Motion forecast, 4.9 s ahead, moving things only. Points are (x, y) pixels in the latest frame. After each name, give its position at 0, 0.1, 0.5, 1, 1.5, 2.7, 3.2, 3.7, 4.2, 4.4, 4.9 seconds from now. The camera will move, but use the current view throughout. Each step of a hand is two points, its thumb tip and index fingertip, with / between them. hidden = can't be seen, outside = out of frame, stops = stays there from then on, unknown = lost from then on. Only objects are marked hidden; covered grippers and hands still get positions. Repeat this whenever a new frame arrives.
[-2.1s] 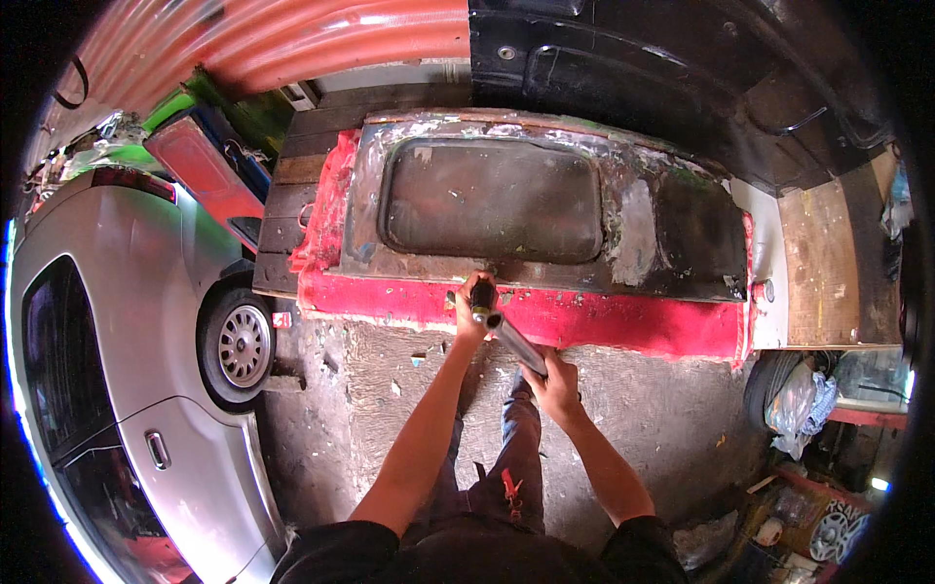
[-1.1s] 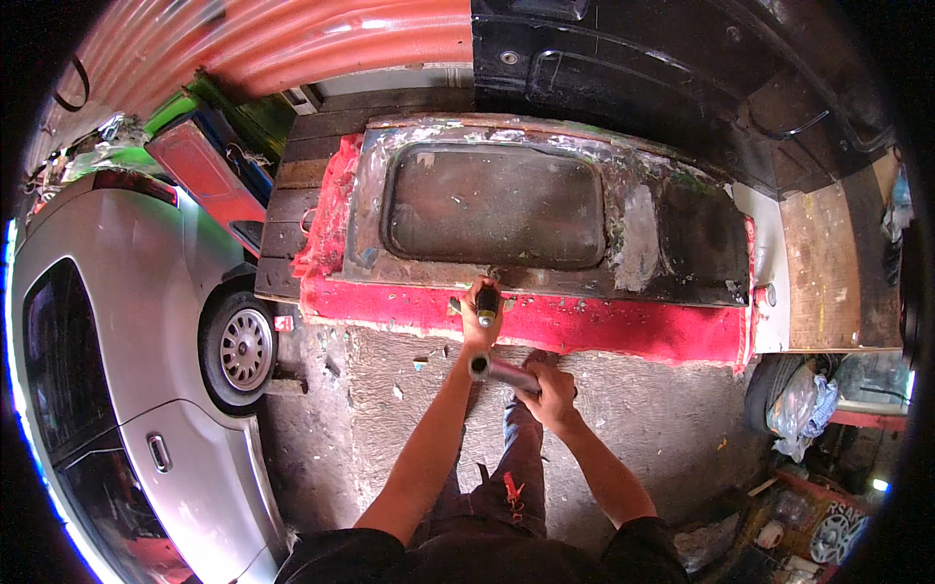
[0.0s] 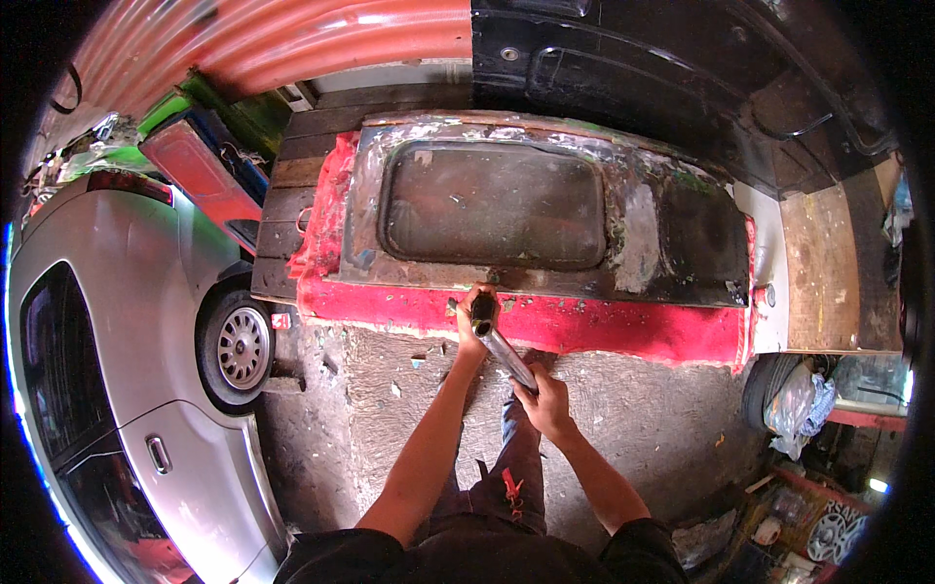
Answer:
silver metal pipe: (520, 372) (518, 374) (515, 374) (522, 376) (517, 365) (528, 371) (547, 358) (556, 359) (548, 372) (543, 369) (526, 374)
chisel with black and yellow handle: (482, 307) (481, 307) (484, 307) (483, 303) (481, 299) (495, 311) (499, 318) (493, 317) (485, 319) (483, 313) (482, 308)
left hand: (487, 294)/(492, 295) (488, 294)/(491, 294) (495, 299)/(499, 296) (498, 302)/(496, 292) (496, 299)/(495, 293) (495, 306)/(501, 309) (511, 308)/(506, 306) (507, 308)/(503, 307) (498, 307)/(491, 301) (497, 302)/(491, 296) (498, 297)/(492, 293)
right hand: (511, 383)/(525, 374) (507, 384)/(521, 374) (504, 385)/(518, 375) (508, 380)/(524, 373) (503, 373)/(518, 361) (517, 384)/(533, 380) (538, 374)/(551, 363) (545, 370)/(559, 359) (538, 383)/(549, 373) (533, 379)/(542, 369) (519, 384)/(525, 367)

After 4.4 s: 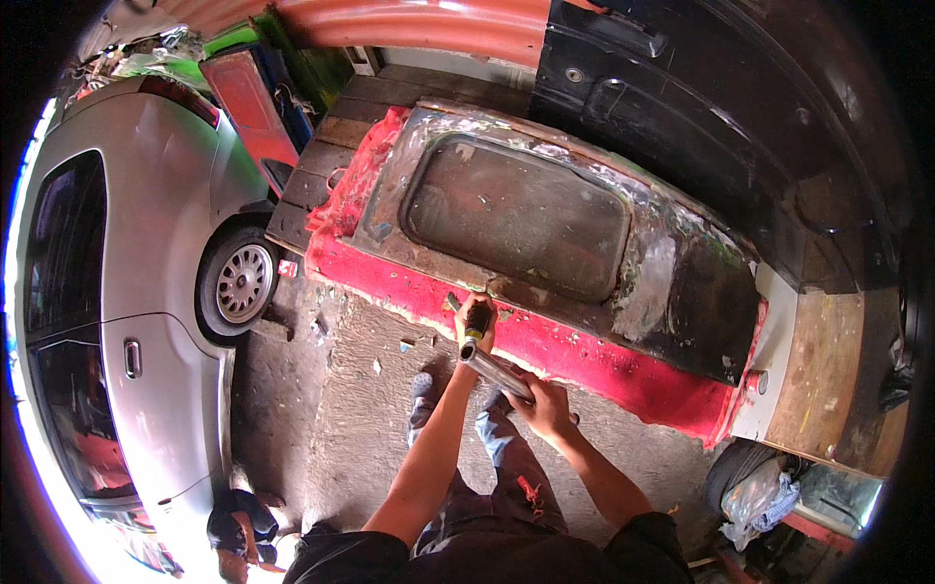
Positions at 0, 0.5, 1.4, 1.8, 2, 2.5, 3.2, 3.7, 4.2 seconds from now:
silver metal pipe: (519, 387) (501, 387) (511, 380) (501, 386) (521, 363) (508, 377) (496, 377) stops
left hand: (495, 310)/(490, 303) (497, 306)/(492, 300) (490, 307)/(486, 298) (489, 304)/(487, 299) (489, 299)/(488, 294) (484, 307)/(480, 298) (478, 305)/(476, 298) (478, 302)/(476, 296) (478, 297)/(473, 292)
right hand: (506, 394)/(518, 387) (491, 394)/(502, 380) (497, 383)/(511, 377) (488, 390)/(501, 379) (507, 368)/(527, 364) (494, 382)/(511, 379) (482, 379)/(496, 366) stops

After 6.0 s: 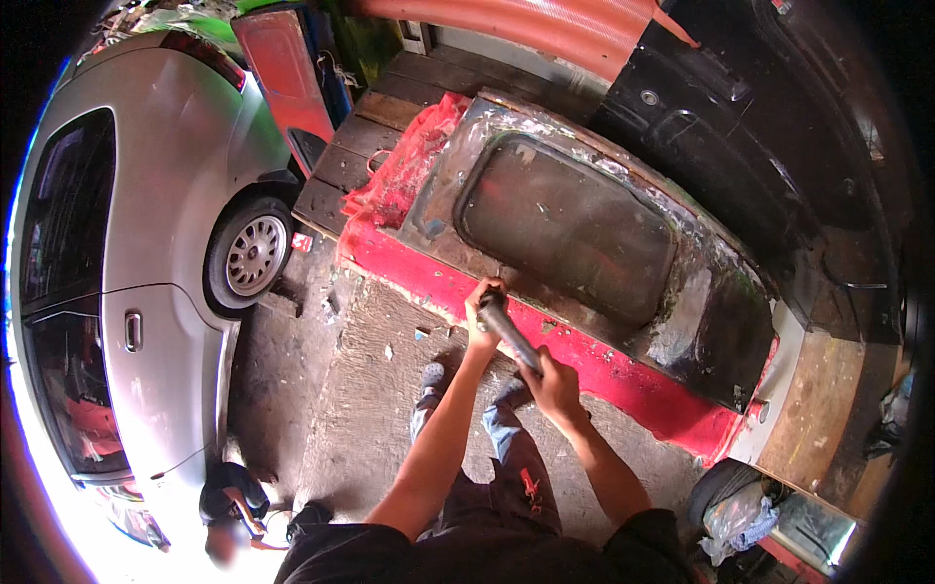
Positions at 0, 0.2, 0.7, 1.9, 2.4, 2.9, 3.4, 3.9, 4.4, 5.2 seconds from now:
silver metal pipe: (532, 361) (536, 358) (527, 375) (532, 384) (527, 388) (523, 387) (521, 383) (507, 367) (532, 374) (529, 379)
chisel with black and yellow handle: (491, 299) (483, 309) (492, 304) (518, 298) (515, 307) (509, 302) (511, 312) (512, 292) (509, 283) (510, 280)
left hand: (505, 301)/(505, 292) (496, 305)/(497, 295) (505, 309)/(497, 283) (523, 304)/(518, 290) (519, 310)/(515, 298) (512, 305)/(510, 294) (512, 314)/(511, 303) (512, 298)/(517, 283) (509, 292)/(516, 276) (514, 290)/(515, 268)
right hand: (520, 367)/(535, 361) (522, 364)/(536, 365) (517, 367)/(519, 369) (520, 367)/(515, 378) (530, 377)/(522, 382) (521, 377)/(511, 383) (522, 373)/(509, 382) (508, 360)/(502, 369) (534, 362)/(521, 369) (524, 361)/(512, 365)

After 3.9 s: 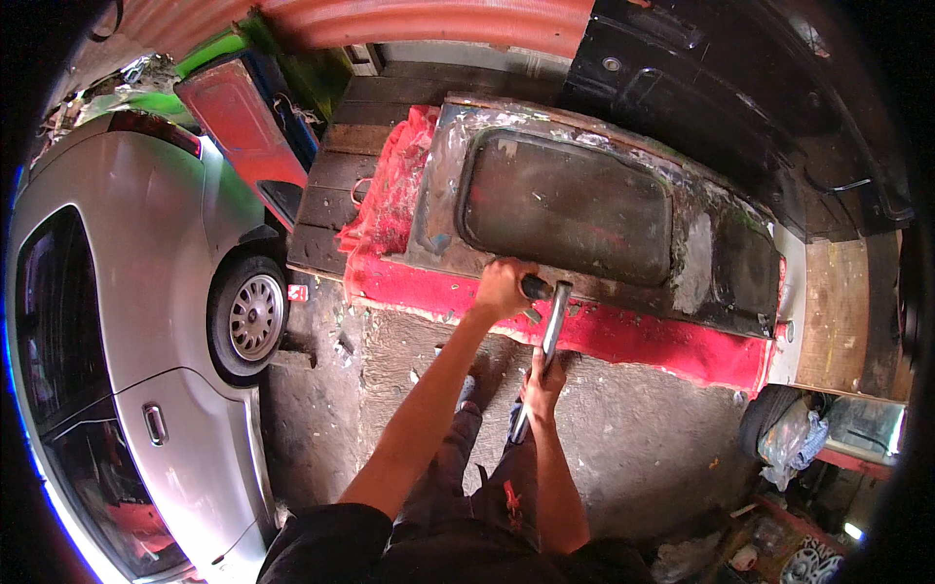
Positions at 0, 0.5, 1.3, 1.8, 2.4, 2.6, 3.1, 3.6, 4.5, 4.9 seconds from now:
silver metal pipe: (545, 361) (573, 360) (571, 365) (553, 357) (563, 360) (571, 360) (560, 346) (567, 361) (560, 325) (543, 341)
chisel with black and yellow handle: (530, 286) (525, 279) (525, 275) (516, 277) (532, 281) (527, 276) (526, 277) (509, 279) (495, 277) (497, 277)
left hand: (532, 293)/(533, 276) (527, 287)/(530, 270) (532, 284)/(527, 263) (523, 283)/(518, 267) (532, 288)/(536, 269) (533, 284)/(533, 262) (525, 286)/(529, 267) (514, 283)/(512, 268) (497, 282)/(502, 267) (496, 282)/(505, 266)
right hand: (544, 354)/(541, 364) (572, 348)/(560, 359) (562, 349)/(551, 357) (548, 340)/(543, 356) (563, 345)/(554, 362) (564, 345)/(557, 353) (554, 335)/(550, 351) (567, 343)/(558, 362) (555, 304)/(557, 328) (540, 323)/(537, 343)

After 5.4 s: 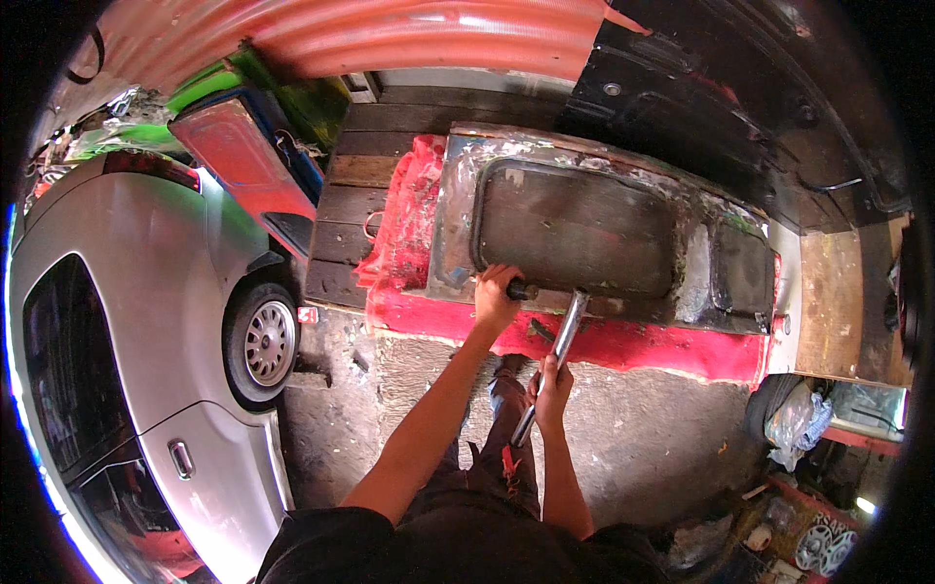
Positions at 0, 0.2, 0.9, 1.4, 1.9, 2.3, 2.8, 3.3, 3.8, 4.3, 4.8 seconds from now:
silver metal pipe: (554, 368) (554, 365) (573, 348) (534, 350) (575, 347) (572, 353) (589, 361) (541, 341) (541, 340) (576, 342) (593, 337)
chisel with black and yellow handle: (514, 289) (516, 290) (511, 283) (514, 287) (516, 291) (517, 287) (510, 271) (509, 275) (514, 286) (519, 286) (514, 272)
right hand: (553, 355)/(543, 371) (553, 352)/(544, 369) (571, 336)/(558, 346) (542, 339)/(532, 348) (582, 334)/(566, 349) (577, 343)/(563, 358) (593, 348)/(578, 362) (542, 325)/(536, 332) (541, 329)/(541, 334) (579, 328)/(567, 346) (593, 328)/(583, 342)

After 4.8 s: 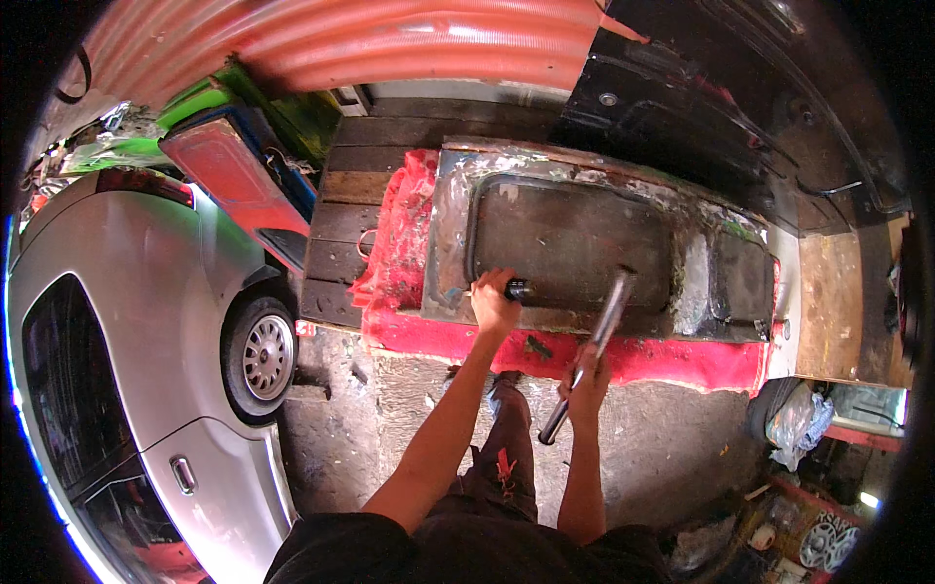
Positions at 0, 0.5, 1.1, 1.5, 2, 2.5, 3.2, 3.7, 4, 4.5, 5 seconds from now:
silver metal pipe: (592, 356) (579, 345) (573, 356) (545, 361) (554, 351) (550, 322) (542, 336) (550, 342) (535, 348) (518, 368) (515, 370)
chisel with black and yellow handle: (511, 289) (496, 295) (513, 302) (502, 296) (491, 285) (487, 272) (438, 288) (488, 297) (483, 306) (477, 297) (472, 296)
left hand: (510, 296)/(514, 279) (494, 299)/(498, 285) (512, 307)/(518, 293) (500, 299)/(504, 287) (488, 289)/(492, 274) (487, 279)/(487, 263) (446, 284)/(446, 274) (487, 297)/(487, 285) (485, 308)/(489, 294) (483, 303)/(483, 289) (484, 304)/(481, 289)
right hand: (591, 348)/(581, 361) (580, 331)/(568, 348) (578, 341)/(566, 358) (547, 345)/(548, 357) (555, 334)/(546, 352) (536, 313)/(537, 322) (535, 319)/(533, 336) (548, 321)/(544, 343) (532, 330)/(529, 353) (515, 357)/(510, 371) (512, 363)/(504, 371)

